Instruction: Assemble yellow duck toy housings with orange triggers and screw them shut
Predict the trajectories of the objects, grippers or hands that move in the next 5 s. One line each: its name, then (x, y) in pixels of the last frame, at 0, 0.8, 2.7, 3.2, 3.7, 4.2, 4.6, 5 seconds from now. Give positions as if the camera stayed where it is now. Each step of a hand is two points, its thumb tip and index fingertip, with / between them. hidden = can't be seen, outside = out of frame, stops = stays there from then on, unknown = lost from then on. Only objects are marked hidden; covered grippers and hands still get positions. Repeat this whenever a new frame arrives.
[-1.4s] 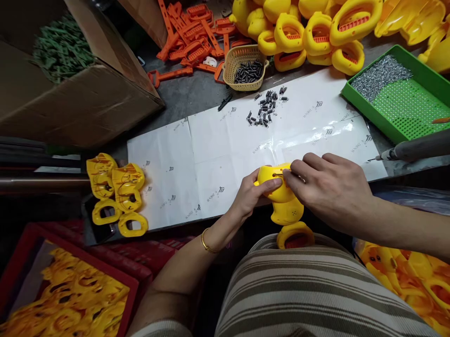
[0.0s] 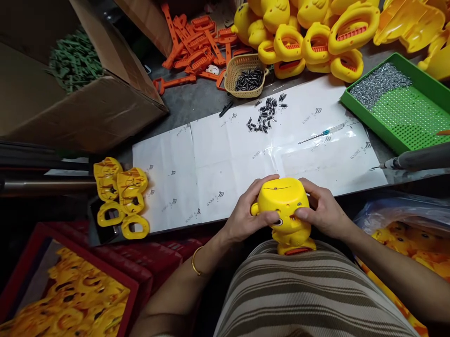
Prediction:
yellow duck toy with orange trigger: (287, 217) (284, 209) hidden (275, 205) (282, 204) (283, 204) (284, 205) (277, 205)
small screwdriver with clear blue handle: (323, 134) (323, 134) hidden (303, 185) (307, 189) (310, 178) (309, 181) (318, 139)
left hand: (280, 217)/(278, 179) (271, 204)/(274, 177) unknown
right hand: (291, 211)/(281, 188) (281, 214)/(284, 176) unknown

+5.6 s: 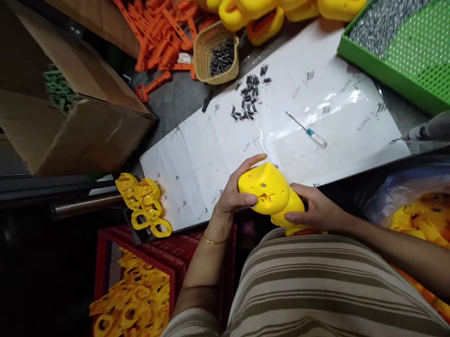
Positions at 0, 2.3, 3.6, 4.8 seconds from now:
yellow duck toy with orange trigger: (277, 198) (251, 245) (264, 253) (262, 201)
left hand: (256, 199)/(265, 159) (239, 243)/(247, 245) (264, 256)/(245, 214) (277, 225)/(273, 194)
right hand: (282, 217)/(278, 200) (216, 217)/(221, 220) (263, 198)/(243, 188) (274, 167)/(251, 175)

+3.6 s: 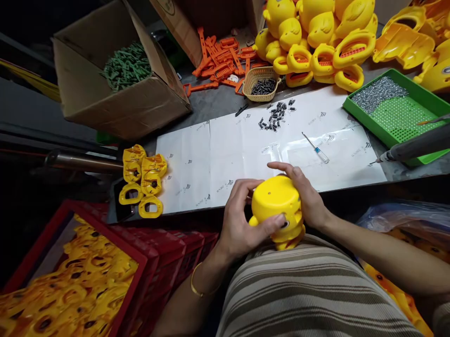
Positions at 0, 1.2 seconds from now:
yellow duck toy with orange trigger: (280, 212) (277, 184)
left hand: (283, 209)/(267, 183) (287, 202)/(282, 185)
right hand: (294, 162)/(268, 165) (298, 153)/(270, 163)

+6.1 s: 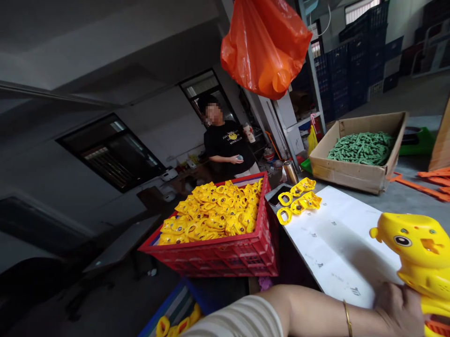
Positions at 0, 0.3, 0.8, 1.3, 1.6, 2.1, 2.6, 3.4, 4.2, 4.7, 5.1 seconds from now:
yellow duck toy with orange trigger: (422, 264) (411, 274) (379, 303) outside outside outside outside (340, 272) (348, 270) (344, 268) (362, 262)
left hand: outside/(419, 299) (370, 256)/(394, 264) (341, 300)/(345, 249) outside/(393, 327) outside (350, 334)/(353, 336) (361, 306)/(354, 327) (326, 262)/(353, 280) (333, 274)/(348, 301) (353, 320)/(357, 312) (376, 329)/(370, 310)

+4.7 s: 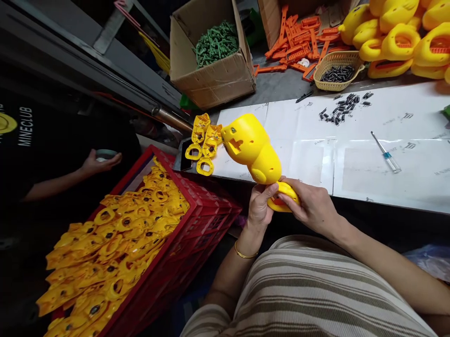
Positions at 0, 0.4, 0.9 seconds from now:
yellow duck toy with orange trigger: (259, 159) (266, 144) (299, 91)
left hand: (279, 183)/(280, 177) (290, 175)/(285, 169) (296, 143)/(298, 142)
right hand: (284, 194)/(280, 179) (297, 177)/(293, 178) (338, 105)/(324, 129)

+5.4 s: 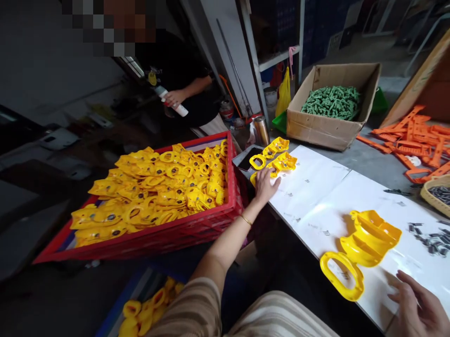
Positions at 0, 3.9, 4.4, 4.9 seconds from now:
bunch of green plastic parts: hidden hidden (335, 108) (419, 86)

